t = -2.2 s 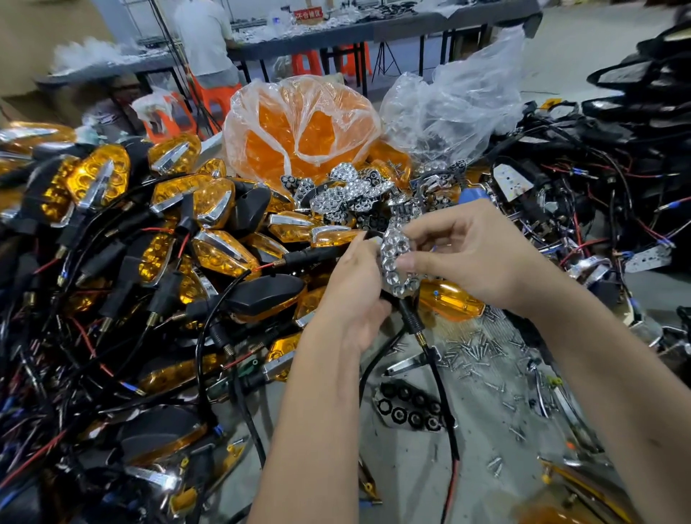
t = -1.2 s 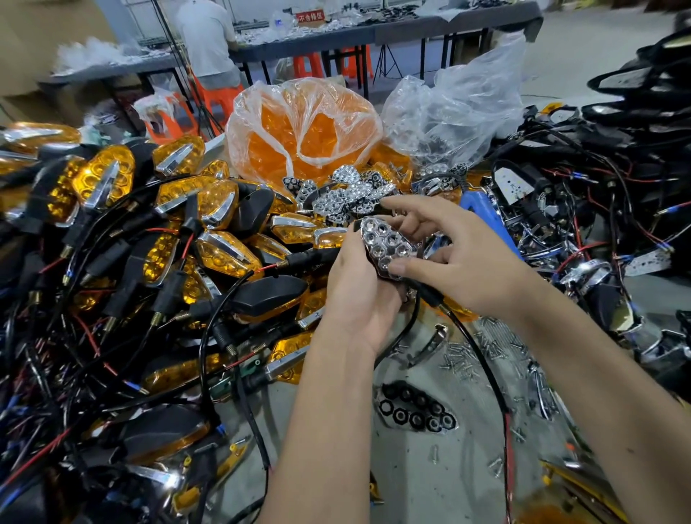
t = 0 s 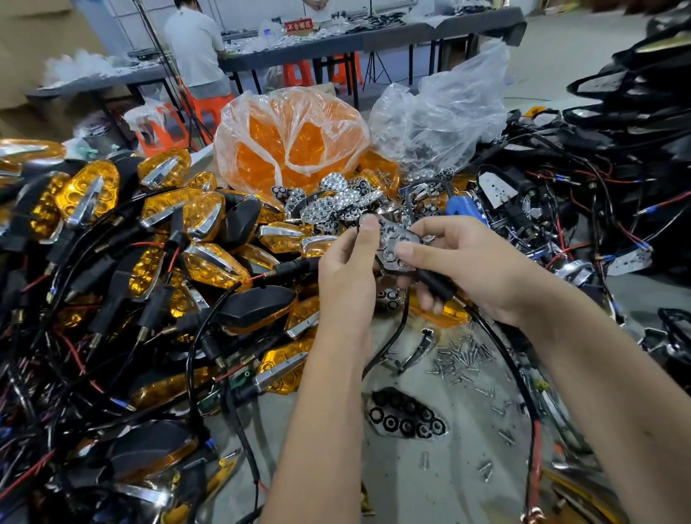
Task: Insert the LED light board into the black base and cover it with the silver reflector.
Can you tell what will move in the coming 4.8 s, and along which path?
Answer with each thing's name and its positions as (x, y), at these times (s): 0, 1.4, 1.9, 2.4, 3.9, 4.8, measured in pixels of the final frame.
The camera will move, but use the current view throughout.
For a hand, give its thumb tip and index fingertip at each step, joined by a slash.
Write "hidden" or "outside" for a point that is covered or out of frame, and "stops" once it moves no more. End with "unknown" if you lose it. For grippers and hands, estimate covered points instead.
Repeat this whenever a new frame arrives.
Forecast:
silver reflector: (395, 246) (431, 237) (431, 249) (431, 260) hidden (453, 232)
left hand: (373, 215)/(389, 243) (380, 245)/(393, 240) (381, 250)/(394, 237) (380, 251)/(395, 240) (388, 248)/(391, 277) (409, 254)/(411, 263)
right hand: (396, 247)/(403, 257) (413, 249)/(417, 235) (409, 238)/(407, 255) (395, 265)/(394, 276) (400, 237)/(398, 243) (417, 222)/(410, 228)

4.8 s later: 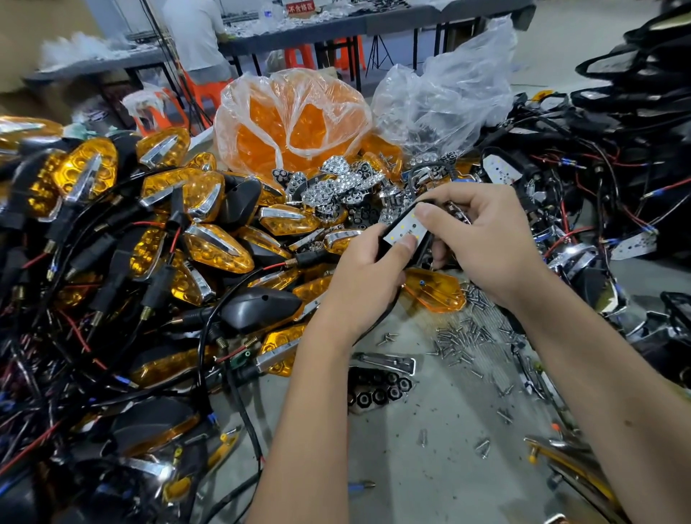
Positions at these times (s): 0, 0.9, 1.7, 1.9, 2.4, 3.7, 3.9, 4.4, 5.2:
black lamp base with LED board and cable: (406, 236) (417, 235) (421, 270) (420, 270) (419, 263) (390, 271) (391, 272) (391, 272) (385, 251)
silver reflector: (456, 213) hidden (448, 226) (445, 226) hidden (392, 249) (390, 250) (388, 256) (376, 234)
left hand: (411, 236)/(413, 245) (419, 241)/(421, 249) (423, 251)/(438, 261) (420, 249)/(429, 253) (414, 235)/(424, 242) (375, 241)/(406, 241) (374, 233)/(410, 233) (379, 233)/(412, 239) (356, 218)/(397, 206)
right hand: (420, 203)/(412, 209) (427, 201)/(418, 205) (415, 233)/(409, 244) (418, 232)/(410, 244) (412, 213)/(403, 239) (386, 256)/(377, 226) (385, 247)/(366, 210) (384, 256)/(361, 212) (377, 235)/(371, 244)

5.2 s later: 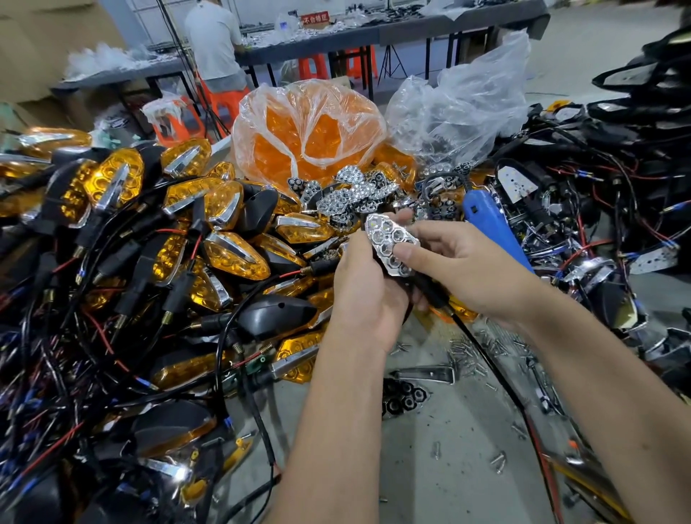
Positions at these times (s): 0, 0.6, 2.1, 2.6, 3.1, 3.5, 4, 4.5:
black lamp base with LED board and cable: (399, 261) (401, 257) (411, 259) (409, 250) (417, 253) (416, 268) (412, 271) (406, 262)
silver reflector: (392, 244) (392, 242) (396, 243) (403, 234) (423, 242) (434, 252) (402, 286) (416, 273)
left hand: (371, 228)/(412, 217) (392, 228)/(423, 217) (388, 239)/(390, 228) (407, 230)/(389, 229) (432, 242)/(414, 244) (403, 239)/(408, 246) (402, 254)/(406, 241) (392, 224)/(392, 229)
right hand: (393, 246)/(387, 254) (397, 245)/(395, 249) (435, 202)/(408, 239) (400, 263)/(410, 230) (410, 280)/(434, 251) (424, 259)/(454, 254) (406, 293)/(408, 274) (437, 213)/(443, 232)

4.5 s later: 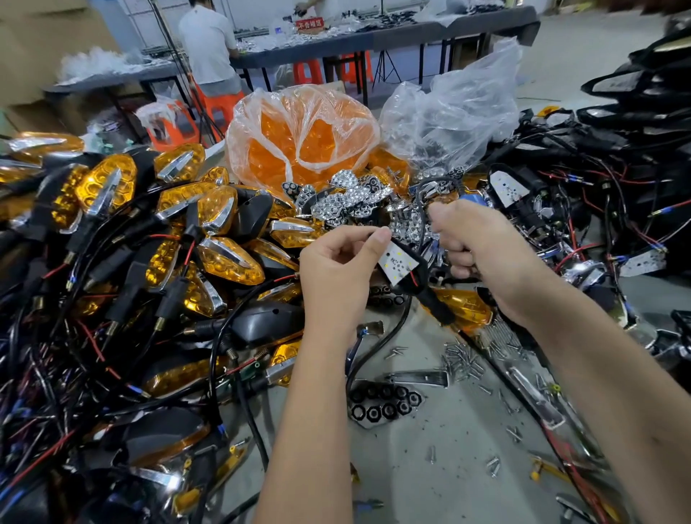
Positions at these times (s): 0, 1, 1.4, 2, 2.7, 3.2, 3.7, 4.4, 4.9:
black lamp base with LED board and cable: (401, 266) (408, 270) (408, 269) (409, 272) (411, 275) (408, 270) (412, 275) (416, 280) (417, 270)
silver reflector: (411, 277) (438, 250) (435, 251) (436, 257) (461, 243) (429, 226) (407, 270) (407, 272) (410, 262)
left hand: (386, 229)/(386, 233) (387, 241)/(394, 234) (389, 247)/(396, 238) (391, 251)/(395, 243) (390, 253)/(394, 245) (385, 252)/(388, 243) (391, 252)/(388, 243) (396, 252)/(394, 246) (389, 248)/(391, 244)
right hand: (431, 218)/(437, 236) (404, 259)/(409, 268) (404, 259)/(408, 271) (406, 264)/(411, 276) (452, 201)/(416, 226) (428, 226)/(434, 216) (408, 264)/(410, 262) (407, 264)/(414, 251) (416, 255)/(394, 255)

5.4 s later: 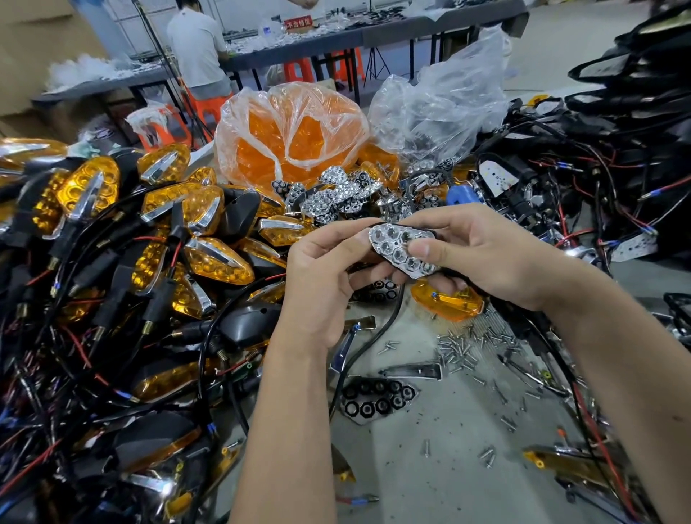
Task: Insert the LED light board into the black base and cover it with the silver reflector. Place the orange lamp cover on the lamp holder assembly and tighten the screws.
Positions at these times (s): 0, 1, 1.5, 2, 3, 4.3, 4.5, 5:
black lamp base with LED board and cable: (408, 257) (405, 253) (382, 236) (377, 241) (367, 262) (370, 275) (373, 271) (376, 266)
silver reflector: (403, 250) (400, 246) (371, 227) (371, 233) (360, 249) (363, 259) (367, 258) (370, 252)
orange lamp cover with chrome strip: (447, 299) (447, 299) (447, 299) (447, 299) (447, 299) (422, 246) (422, 212) (396, 212)
left hand: (362, 232)/(381, 226) (382, 235)/(379, 227) (364, 210)/(367, 238) (367, 221)/(376, 235) (323, 207)/(366, 215) (370, 231)/(378, 227) (381, 237)/(381, 230) (395, 246)/(383, 227)
right hand: (410, 242)/(385, 239) (405, 245)/(400, 255) (377, 231)/(373, 243) (383, 242)/(399, 242) (371, 271)/(354, 242) (418, 232)/(417, 223) (437, 194)/(418, 167) (400, 223)/(397, 165)

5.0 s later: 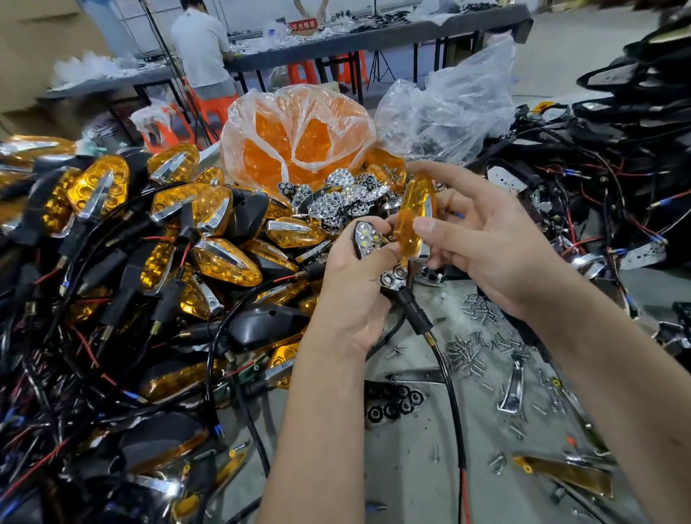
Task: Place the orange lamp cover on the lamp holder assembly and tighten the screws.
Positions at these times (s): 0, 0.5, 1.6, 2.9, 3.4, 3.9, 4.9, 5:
black lamp base with LED board and cable: (385, 270) (389, 286) (395, 283) (406, 251) (405, 226) (405, 232) (425, 262) (428, 268)
orange lamp cover with chrome strip: (416, 218) (398, 257) (401, 267) (397, 239) (400, 241) (400, 246) (421, 241) (428, 246)
left hand: (404, 250)/(393, 231) (395, 262)/(416, 245) (373, 235)/(413, 246) (370, 209)/(401, 206) (368, 227)/(378, 212) (365, 233)/(379, 223) (404, 236)/(413, 216) (407, 243)/(418, 211)
right hand: (412, 227)/(409, 170) (398, 263)/(387, 209) (409, 279)/(389, 228) (400, 239)/(413, 251) (391, 260)/(425, 226) (393, 259)/(417, 235) (427, 197)/(421, 244) (427, 208)/(407, 235)

